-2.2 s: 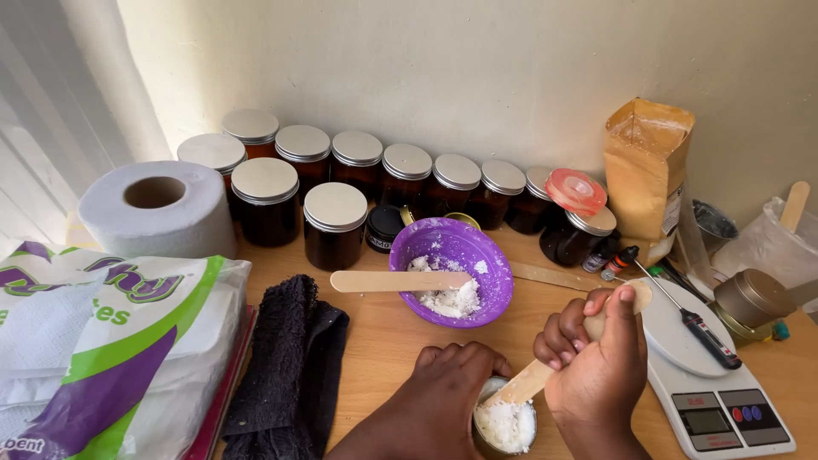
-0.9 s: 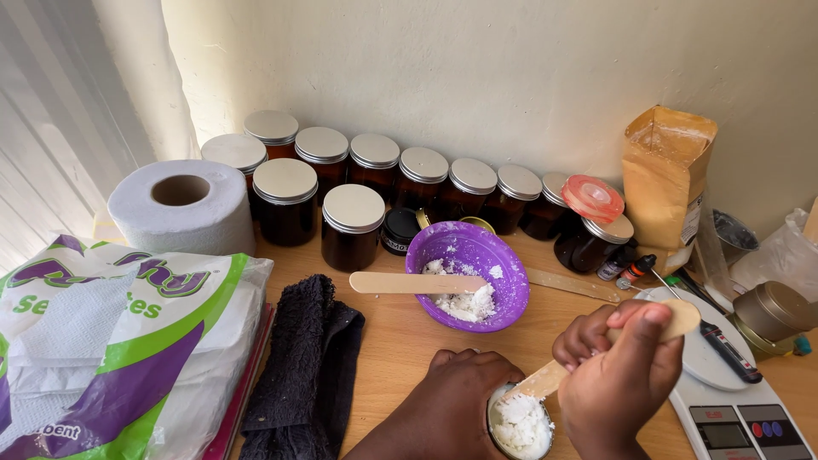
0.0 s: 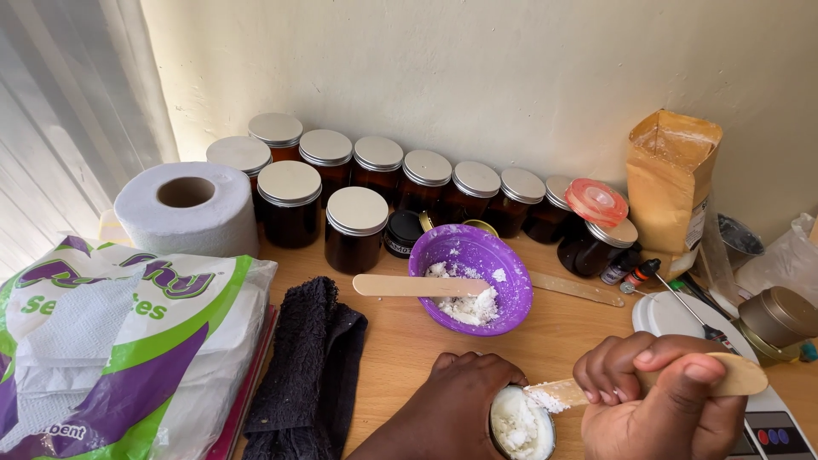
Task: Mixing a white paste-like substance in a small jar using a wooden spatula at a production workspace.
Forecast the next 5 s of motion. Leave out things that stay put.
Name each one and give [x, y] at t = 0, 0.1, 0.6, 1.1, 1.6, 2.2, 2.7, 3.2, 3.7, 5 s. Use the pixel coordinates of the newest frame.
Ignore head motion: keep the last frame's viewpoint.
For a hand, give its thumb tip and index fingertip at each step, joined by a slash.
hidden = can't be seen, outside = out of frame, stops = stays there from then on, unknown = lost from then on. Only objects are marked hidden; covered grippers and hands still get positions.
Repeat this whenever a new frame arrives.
wooden spatula: [639, 385] [640, 384] [612, 401] [601, 364] [580, 352] [570, 344] [591, 346] [608, 303] [565, 281] [596, 367]
left hand: outside/[523, 389] outside/[525, 390] [516, 458]/[523, 393] outside/[522, 389] outside/[525, 396] outside/[532, 391] outside/[528, 388] [513, 452]/[528, 394] stops
right hand: [709, 363]/[649, 368] [709, 361]/[650, 366] [664, 384]/[615, 384] [668, 320]/[623, 337] [627, 290]/[598, 314] [592, 288]/[573, 299] [624, 296]/[608, 305] [667, 287]/[654, 294] [621, 297]/[586, 287] [643, 317]/[608, 335]

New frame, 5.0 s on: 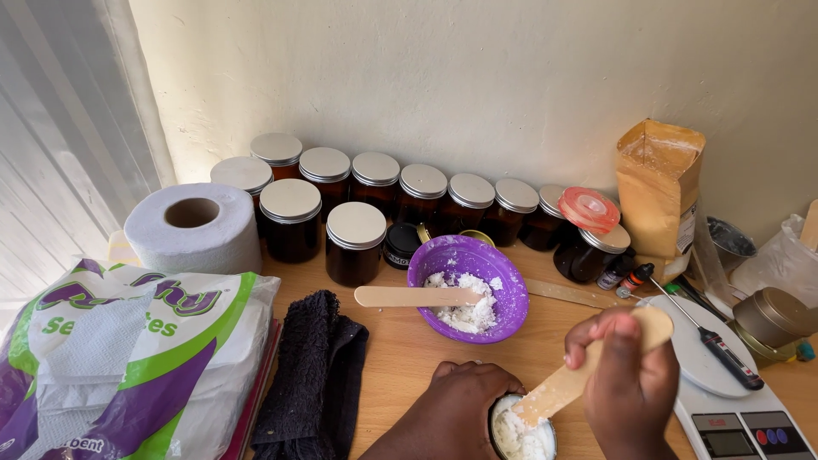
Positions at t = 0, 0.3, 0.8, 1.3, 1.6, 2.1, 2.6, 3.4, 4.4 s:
wooden spatula: [588, 371] [567, 373] [598, 359] [588, 287] [566, 295] [564, 297] [570, 299] [620, 366] [586, 379]
right hand: [630, 321]/[599, 340] [613, 301]/[587, 325] [637, 298]/[619, 312] [639, 288]/[620, 284] [619, 292]/[597, 293] [612, 298]/[606, 307] [631, 297]/[623, 308] [651, 301]/[620, 311] [623, 319]/[601, 332]

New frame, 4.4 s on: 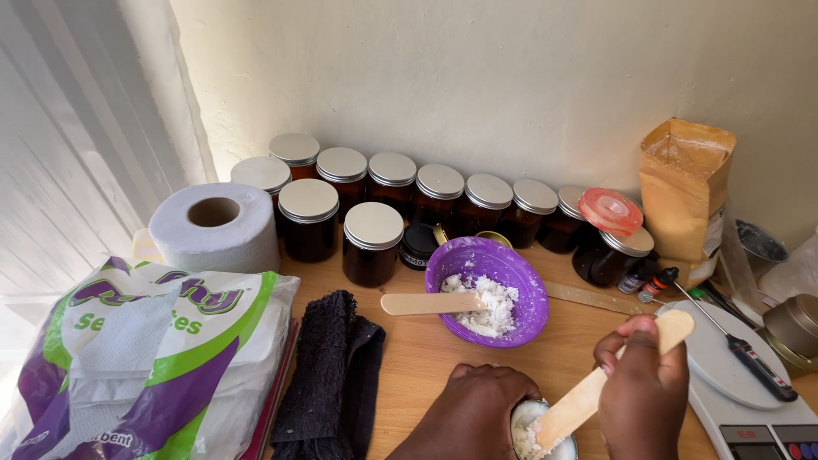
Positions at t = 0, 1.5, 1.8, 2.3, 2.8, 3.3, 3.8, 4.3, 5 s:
wooden spatula: [606, 385] [590, 313] [578, 313] [583, 311] [645, 347] [589, 378] [631, 407] [604, 388] [616, 401]
left hand: [529, 454]/[539, 407] [522, 447]/[534, 401] [518, 448]/[535, 398] [531, 444]/[535, 401] [522, 447]/[535, 407] [531, 438]/[532, 403] [525, 432]/[531, 401] [525, 432]/[531, 399] [528, 438]/[531, 407]
right hand: [646, 324]/[623, 337] [628, 312]/[609, 314] [622, 312]/[617, 317] [626, 314]/[625, 317] [697, 299]/[685, 317] [623, 326]/[591, 342] [632, 405]/[639, 386] [650, 351]/[623, 361] [708, 363]/[665, 398]

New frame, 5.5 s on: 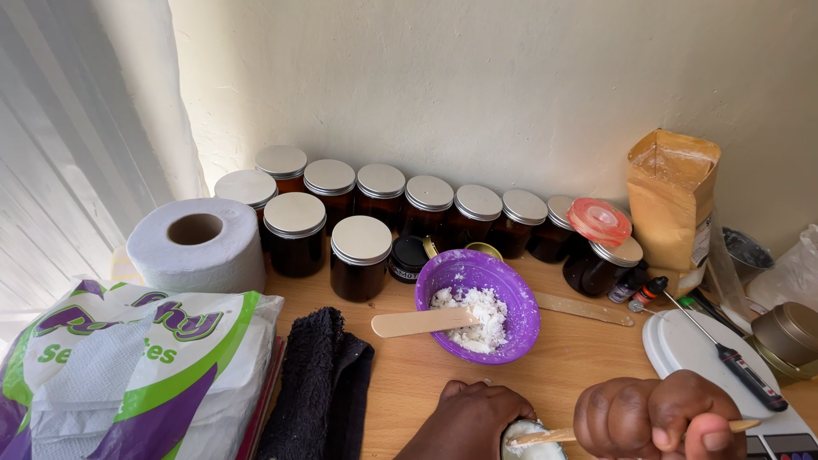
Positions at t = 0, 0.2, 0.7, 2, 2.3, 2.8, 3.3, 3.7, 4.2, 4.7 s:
wooden spatula: [624, 432] [612, 433] [579, 392] [591, 408] [607, 441] [579, 397] [612, 439] [611, 397] [597, 402] [650, 402]
left hand: outside/[531, 428] [527, 456]/[529, 422] [527, 458]/[531, 425] outside/[533, 425] [525, 459]/[531, 424] outside/[532, 423] outside/[537, 420] [532, 459]/[537, 419] [532, 459]/[536, 419] outside/[543, 425]
right hand: [709, 420]/[663, 444] [738, 435]/[642, 441] [652, 306]/[612, 345] [661, 324]/[627, 352] [669, 427]/[620, 423] [634, 311]/[611, 345] [646, 443]/[604, 429] [682, 333]/[646, 360] [667, 327]/[634, 354] [722, 346]/[671, 372]

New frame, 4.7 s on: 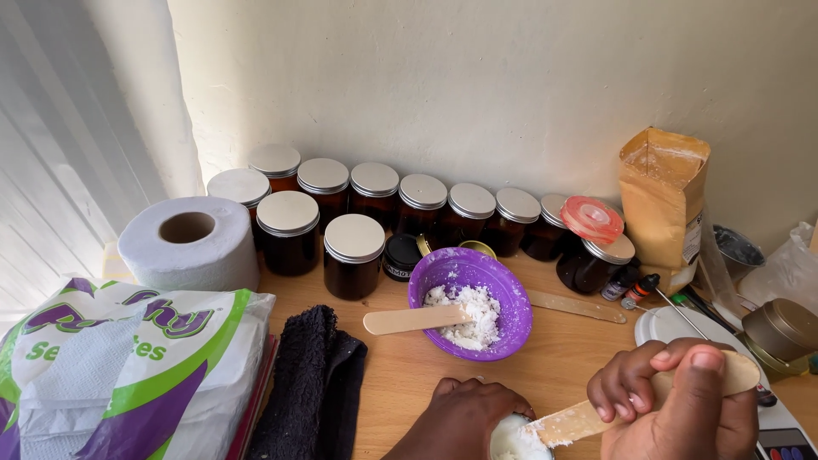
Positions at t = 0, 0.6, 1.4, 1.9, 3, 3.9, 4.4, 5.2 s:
wooden spatula: [636, 402] [608, 406] [647, 428] [643, 421] [631, 388] [615, 398] [599, 428] [605, 449]
left hand: outside/[535, 424] outside/[530, 421] outside/[527, 419] outside/[530, 420] outside/[532, 419] outside/[541, 396] [519, 458]/[530, 430] outside/[530, 425]
right hand: [708, 346]/[658, 372] [663, 354]/[631, 375] [712, 394]/[665, 400] [707, 382]/[666, 393] [702, 323]/[664, 348] [684, 328]/[648, 363] [631, 406]/[606, 413] [632, 441]/[599, 447]

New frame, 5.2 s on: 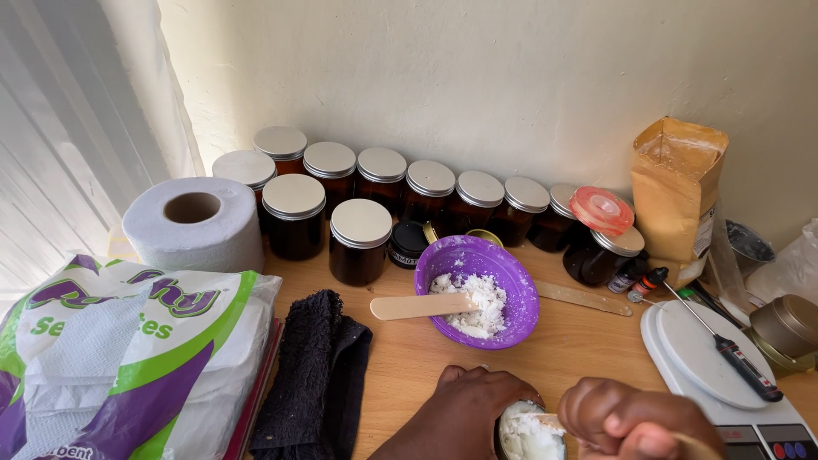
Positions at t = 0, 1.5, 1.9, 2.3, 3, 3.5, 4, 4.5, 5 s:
wooden spatula: [620, 437] [611, 404] [624, 387] [615, 407] [637, 407] [606, 381] [593, 386] [611, 399] [634, 426]
small open jar of white paste: [530, 433] [534, 437] [536, 438] [534, 437] [530, 434] [530, 440] [531, 443] [533, 453] outside
left hand: [525, 455]/[537, 413] [522, 453]/[539, 414] outside/[548, 413] [525, 453]/[540, 416] [528, 458]/[536, 415] [522, 457]/[537, 420] [521, 451]/[538, 420] outside/[542, 423] outside/[550, 427]
right hand: [649, 429]/[613, 435] [661, 365]/[629, 378] [696, 321]/[659, 351] [664, 375]/[634, 383] [693, 365]/[648, 384] [667, 318]/[633, 346] [643, 315]/[618, 341] [670, 346]/[643, 364] [707, 378]/[662, 394]

